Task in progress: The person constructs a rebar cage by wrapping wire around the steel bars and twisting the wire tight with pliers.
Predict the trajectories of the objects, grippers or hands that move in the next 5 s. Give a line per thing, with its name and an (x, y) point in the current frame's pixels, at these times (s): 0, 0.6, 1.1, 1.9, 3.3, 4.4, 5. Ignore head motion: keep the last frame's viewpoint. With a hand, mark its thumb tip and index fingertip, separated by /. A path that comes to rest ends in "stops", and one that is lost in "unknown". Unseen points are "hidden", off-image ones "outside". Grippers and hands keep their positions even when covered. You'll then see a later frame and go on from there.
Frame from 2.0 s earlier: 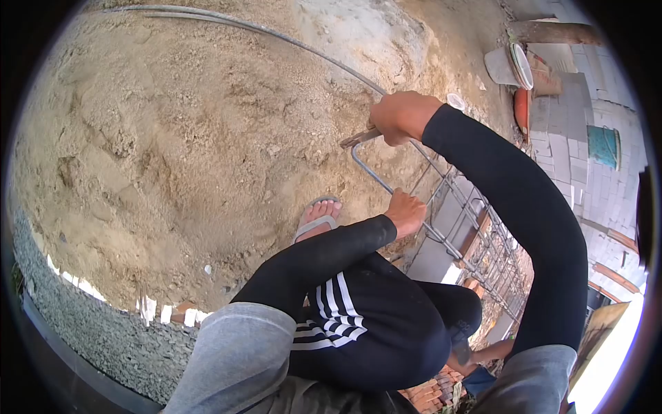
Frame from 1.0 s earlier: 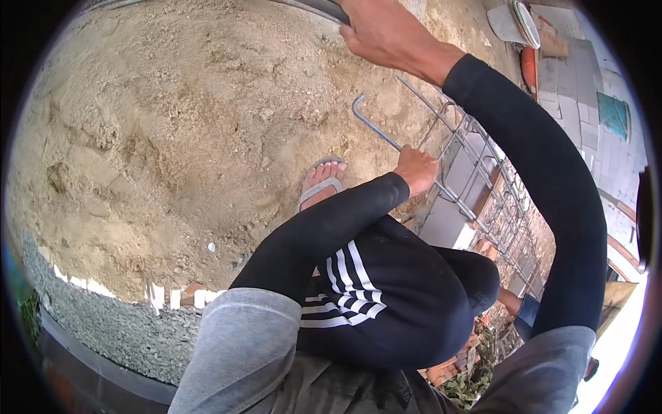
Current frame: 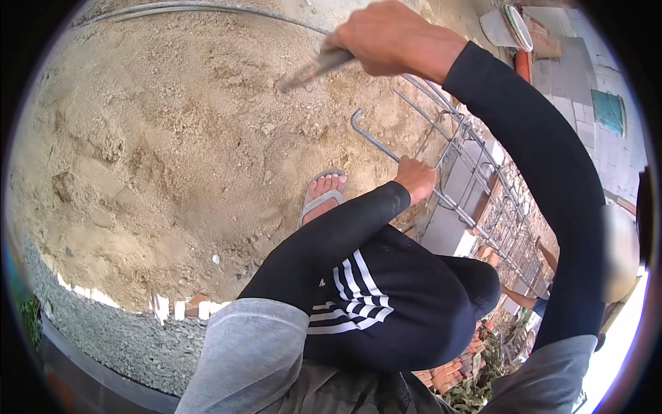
steel tying pliers: (326, 64) outside (595, 218) (479, 225) (481, 224) (436, 281) (452, 256)
left hand: (425, 184)/(420, 187) (425, 182)/(421, 184) (423, 185)/(413, 178) (431, 188)/(418, 178) (431, 187)/(419, 184) (426, 182)/(410, 172) (426, 182)/(413, 172)
right hand: (360, 50)/(335, 49) (330, 30)/(308, 16) (568, 231)/(582, 209) (468, 234)/(480, 234) (465, 235)/(482, 232) (426, 292)/(433, 283) (445, 259)/(454, 253)

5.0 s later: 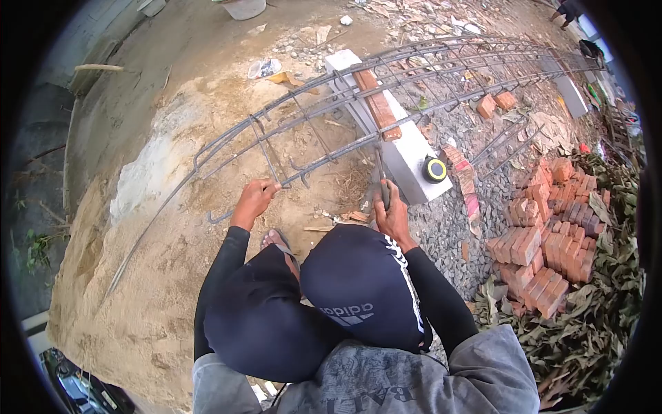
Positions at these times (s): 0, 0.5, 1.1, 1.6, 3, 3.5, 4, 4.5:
steel tying pliers: (384, 186) (371, 185) (371, 192) (327, 180) (168, 243) (146, 261) (161, 238) (358, 153)
long rebar with hooked end: (331, 156) (323, 160) (331, 156) (337, 153) (294, 178) (296, 176) (301, 172) (310, 166)
left hand: (279, 185)/(274, 187) (279, 187)/(276, 188) (277, 187)/(273, 190) (280, 188)/(274, 191) (275, 190)/(278, 191) (277, 189)/(281, 193) (277, 186)/(260, 176) (274, 193)/(265, 179)
right hand: (378, 198)/(385, 180) (371, 198)/(373, 181) (365, 202)/(372, 187) (345, 201)/(338, 178) (162, 213)/(165, 219) (147, 230)/(145, 241) (166, 211)/(162, 211) (369, 171)/(363, 151)

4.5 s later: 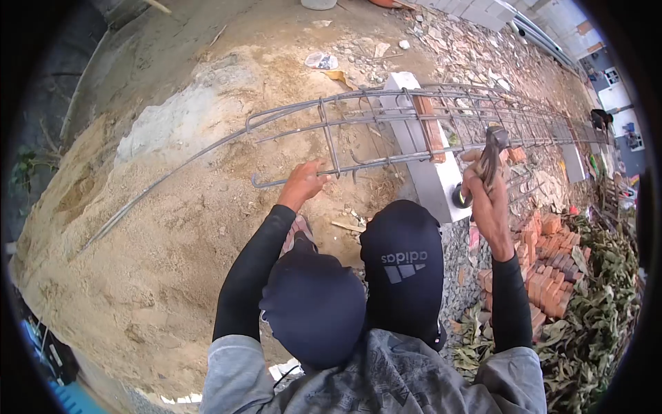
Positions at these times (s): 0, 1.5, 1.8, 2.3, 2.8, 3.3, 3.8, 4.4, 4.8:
steel tying pliers: (489, 164) (422, 295) hidden hidden hidden hidden hidden hidden hidden
long rebar with hooked end: (372, 164) (390, 160) (388, 160) (384, 161) (383, 162) (400, 162) (391, 160) (388, 160) (376, 165)
left hand: (331, 178)/(322, 162) (340, 174)/(329, 178) (337, 172)/(330, 178) (336, 172)/(328, 178) (336, 173)/(326, 177) (338, 165)/(338, 166) (326, 156)/(333, 169) (337, 158)/(334, 172) (332, 153)/(338, 164)
right hand: (466, 179)/(462, 163) (469, 234)/(456, 235) (475, 233)/(464, 231) (442, 245)/(450, 251) (475, 245)/(480, 243) (380, 167)/(381, 173) (354, 189)/(353, 153) (359, 174)/(360, 163) (351, 182)/(354, 177)

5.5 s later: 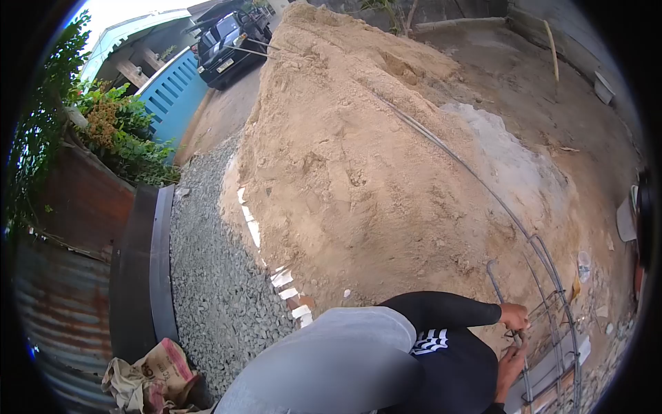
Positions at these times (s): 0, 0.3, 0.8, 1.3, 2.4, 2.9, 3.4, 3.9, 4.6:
long rebar with hooked end: (528, 383) (521, 355) (523, 359) (519, 355) (524, 365) stops
left hand: (527, 325)/(515, 330) (519, 328)/(514, 328) (513, 336)/(512, 331) (512, 334)/(510, 329) (513, 336)/(510, 331) (514, 336)/(509, 330) (516, 334)/(512, 328) (493, 266)/(490, 267) (497, 258)/(495, 260)
right hand: (515, 346)/(521, 336) (533, 354)/(534, 347) (528, 340)/(531, 342) (518, 335)/(524, 341) (512, 341)/(504, 342) (511, 340)/(509, 343) stops

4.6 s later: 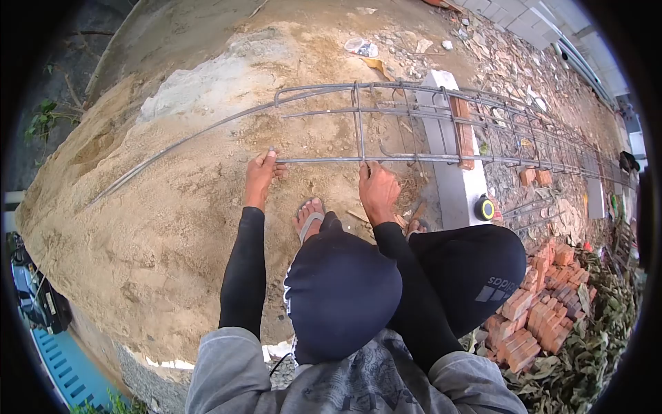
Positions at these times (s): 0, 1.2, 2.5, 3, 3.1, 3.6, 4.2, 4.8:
long rebar with hooked end: (403, 158) (417, 157) (404, 158) (400, 158) (402, 158) (405, 157) (403, 157) (417, 157)
left hand: (270, 150)/(276, 151) (269, 154)/(274, 157) (366, 159)/(358, 165) (367, 158)/(360, 162) (368, 158)/(360, 162) (365, 159)/(357, 158) (366, 161)/(358, 161) (365, 160)/(358, 165)
right hand: (364, 166)/(369, 168) (364, 166)/(368, 172) (366, 166)/(372, 169) (368, 175)/(372, 173) (365, 185)/(368, 180) (350, 187)/(355, 162) (349, 182)/(350, 174) (343, 147)/(344, 146)

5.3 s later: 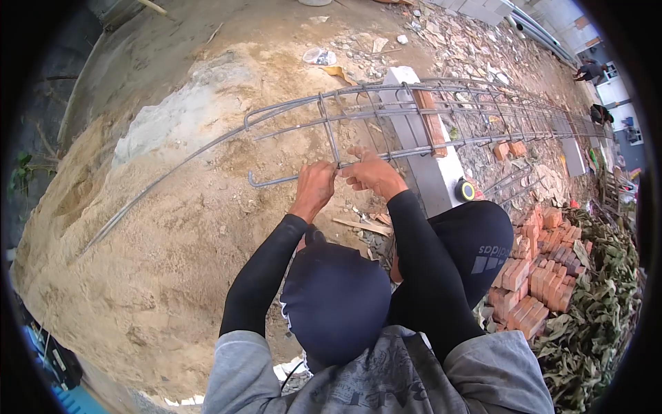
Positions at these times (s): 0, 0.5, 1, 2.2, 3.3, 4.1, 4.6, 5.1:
steel tying pliers: hidden hidden hidden (410, 299) (549, 228) (363, 196) (358, 196) (350, 204)
right hand: (340, 161)/(343, 162) (352, 181)/(348, 181) (342, 173)/(342, 179) (413, 290)/(421, 286) (538, 252)/(538, 230) (371, 223)/(376, 192) (367, 220)/(369, 199) (339, 227)/(346, 217)

